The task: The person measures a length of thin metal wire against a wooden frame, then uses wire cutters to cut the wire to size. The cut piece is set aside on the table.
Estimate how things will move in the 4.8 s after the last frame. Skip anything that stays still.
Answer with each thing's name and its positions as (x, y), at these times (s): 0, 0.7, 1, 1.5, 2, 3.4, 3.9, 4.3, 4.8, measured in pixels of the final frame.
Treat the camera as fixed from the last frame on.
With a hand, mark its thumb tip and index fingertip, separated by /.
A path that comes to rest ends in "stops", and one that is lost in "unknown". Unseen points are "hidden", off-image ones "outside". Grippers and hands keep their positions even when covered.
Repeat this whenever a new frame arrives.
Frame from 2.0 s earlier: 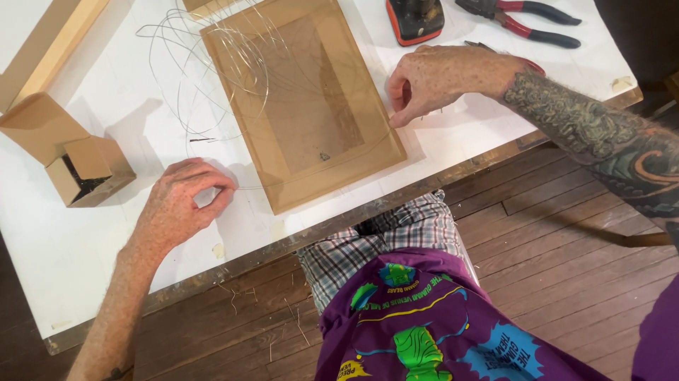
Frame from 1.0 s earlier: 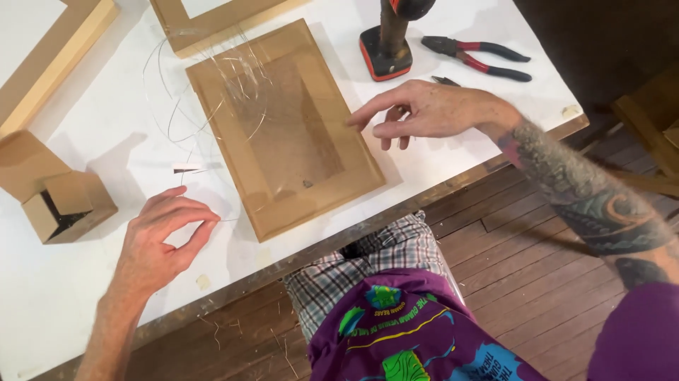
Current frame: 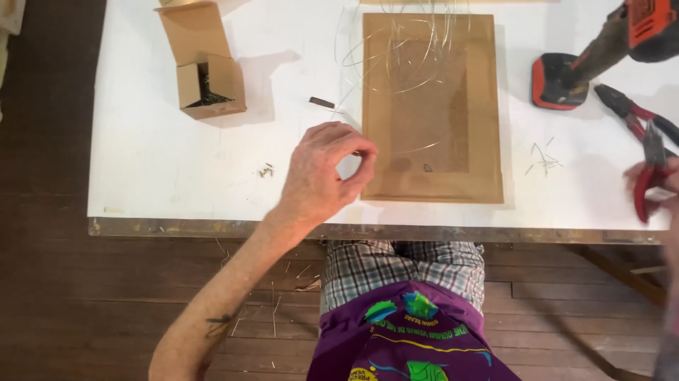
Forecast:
coil of thin silver wire: (393, 51) (339, 32) (344, 37) (342, 39) (339, 24) outside (305, 19) stops
short length of thin silver wire: hidden hidden hidden hidden hidden (553, 163) (566, 177) (427, 272) (511, 200)
small red-handled wire cutters: (650, 169) (421, 171) (410, 150) (409, 135) (457, 125) (578, 195) (560, 237) (533, 231) (606, 208)
left hand: (372, 156)/(373, 158) (382, 144)/(384, 144) (390, 143)/(391, 142) (393, 136)/(393, 137) (374, 129)/(376, 130) outside (287, 7)/outside (498, 206)/(525, 217) (469, 199)/(477, 196)
right hand: (642, 188)/(637, 172) (411, 183)/(424, 186) (412, 167)/(417, 164) (406, 142)/(423, 160) (431, 110)/(436, 126) (533, 196)/(547, 167) (533, 248)/(528, 218) (517, 253)/(498, 229) (571, 217)/(565, 190)

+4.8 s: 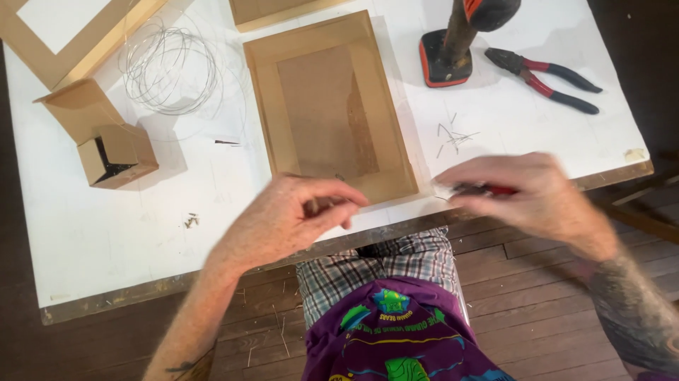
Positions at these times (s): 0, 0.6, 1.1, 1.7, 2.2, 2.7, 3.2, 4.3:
short length of thin silver wire: (398, 203) (353, 180) (366, 200) (352, 185) (343, 186) (344, 190) stops
small red-handled wire cutters: (483, 190) (524, 122) stops
left hand: (350, 216)/(364, 209) (312, 178)/(315, 179) (303, 194)/(311, 199) (286, 197)/(293, 194) (268, 194)/(272, 191) (269, 201)/(267, 187) (272, 197)/(261, 190) (275, 197)/(265, 189)
right hand: (460, 204)/(451, 178) (480, 136)/(476, 107) (424, 180)/(412, 173) (407, 163)/(412, 167) (404, 167)/(415, 170) (410, 167)/(416, 169) (402, 168)/(412, 164) (410, 168)/(415, 172)

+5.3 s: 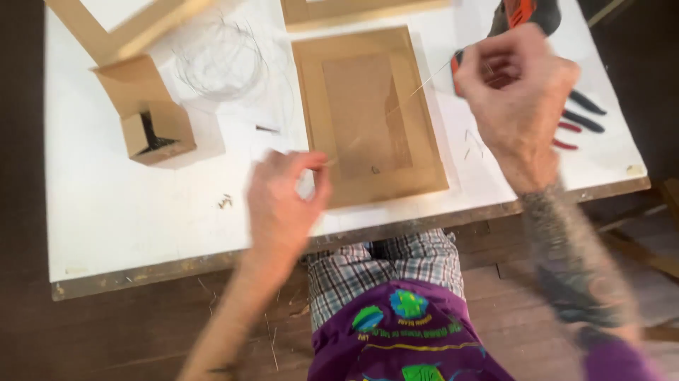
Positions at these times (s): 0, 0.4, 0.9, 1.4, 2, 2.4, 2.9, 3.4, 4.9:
short length of thin silver wire: (395, 109) (401, 107) (388, 98) (408, 81) (418, 94) (459, 96) (478, 98) (469, 100) (502, 223)
small red-handled wire cutters: (565, 134) (565, 134) (565, 134) (543, 127) (510, 153) (441, 178) (441, 182) (441, 179) (415, 193)
left hand: (322, 172)/(325, 162) (397, 140)/(386, 100) (384, 153)/(374, 133) (386, 161)/(378, 130) (400, 159)/(394, 128) (420, 172)/(420, 140) (426, 178)/(429, 145) (415, 176)/(402, 139) (424, 206)/(431, 211)
right hand: (462, 60)/(467, 64) (411, 114)/(416, 108) (464, 144)/(465, 132) (543, 141)/(548, 128) (506, 159)/(488, 166) (429, 186)/(428, 186) (428, 187)/(422, 180) (441, 185)/(428, 176) (446, 162)/(436, 157)

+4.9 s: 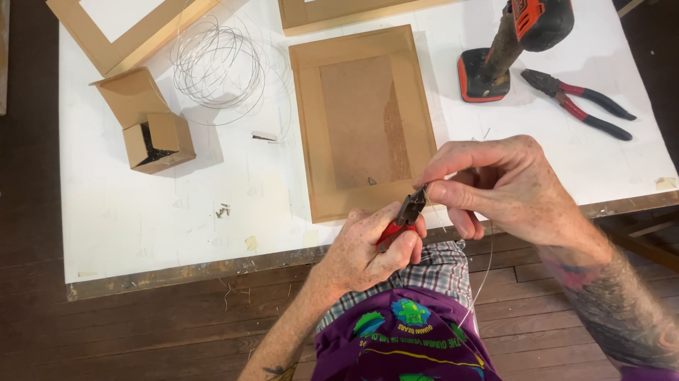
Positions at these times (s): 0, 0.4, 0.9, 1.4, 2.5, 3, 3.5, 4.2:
short length of thin silver wire: (490, 259) (485, 265) (484, 265) (495, 264) (495, 247) (504, 242) (524, 285) (443, 198)
small red-handled wire cutters: (401, 220) (401, 217) (401, 214) (390, 192) (395, 217) (403, 229) (402, 218) (401, 215)
left hand: (411, 234)/(420, 236) (417, 225)/(421, 232) (415, 223)/(419, 233) (400, 200)/(392, 216) (404, 223)/(399, 242) (414, 234)/(410, 251) (413, 228)/(395, 247) (408, 223)/(389, 240)
right hand: (431, 192)/(421, 186) (428, 191)/(422, 193) (427, 188)/(421, 191) (413, 169)/(412, 174) (469, 164)/(441, 171) (450, 194)/(442, 179) (444, 205)/(441, 178) (443, 216)/(434, 206)

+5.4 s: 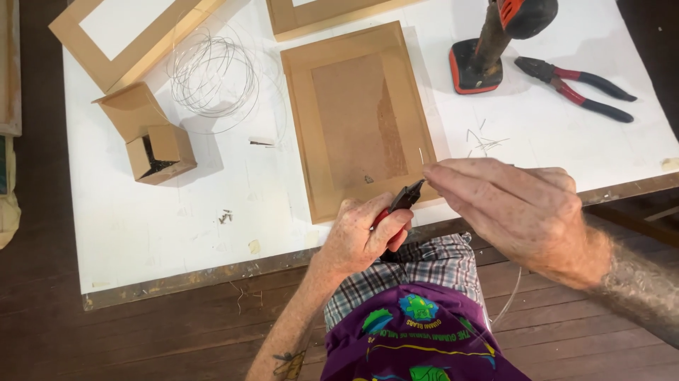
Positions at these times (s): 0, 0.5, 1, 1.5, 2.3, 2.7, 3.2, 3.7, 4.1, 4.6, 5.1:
short length of thin silver wire: (519, 277) (527, 262) (520, 277) (519, 277) (511, 316) (541, 283) (536, 285) (532, 272) (534, 280) (537, 278) (559, 292)
small red-handled wire cutters: (398, 204) (397, 207) (399, 212) (399, 207) (403, 214) (405, 216) (404, 210) (406, 218) (406, 213) stops
left hand: (405, 212)/(393, 236) (398, 211)/(403, 223) (408, 217)/(393, 240) (407, 214)/(391, 238) (412, 220)/(401, 244) stops
right hand: (447, 181)/(434, 173) (434, 196)/(427, 207) (442, 203)/(436, 185) (438, 201)/(441, 174) (440, 220)/(439, 198) (444, 208)/(445, 200) (448, 192)/(446, 178) (451, 205)/(440, 219) (454, 202)/(438, 185) (441, 194)/(439, 189) (444, 199)/(443, 197)

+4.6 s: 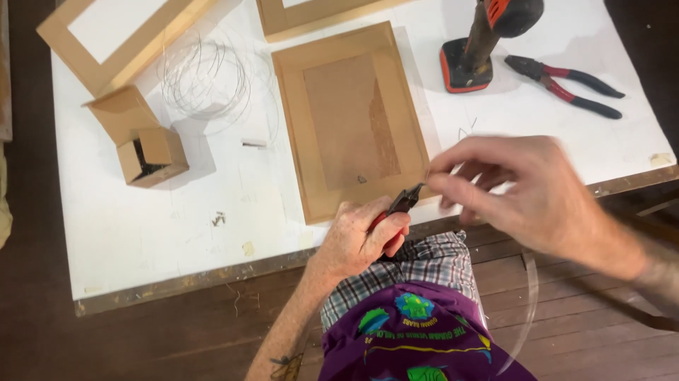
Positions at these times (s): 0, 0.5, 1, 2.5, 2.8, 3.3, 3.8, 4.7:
short length of thin silver wire: (532, 275) (553, 289) (549, 217) (393, 77) (401, 60) (391, 73) (402, 71) (408, 73)
small red-handled wire cutters: (397, 208) (401, 212) (411, 202) (430, 191) (422, 192) (417, 191) (411, 197) (416, 187)
left hand: (406, 215)/(400, 238) (409, 218)/(399, 241) (412, 203)/(433, 229) (393, 183)/(399, 179) (396, 183)/(399, 180) (394, 186)/(395, 154) (390, 188)/(393, 160) (391, 171)/(394, 156)
right hand: (435, 193)/(433, 188) (438, 198)/(437, 196) (411, 240)/(394, 216) (427, 208)/(423, 187) (414, 205)/(419, 190) (413, 211)/(419, 206) (411, 216)/(420, 198) (404, 193)/(413, 205)

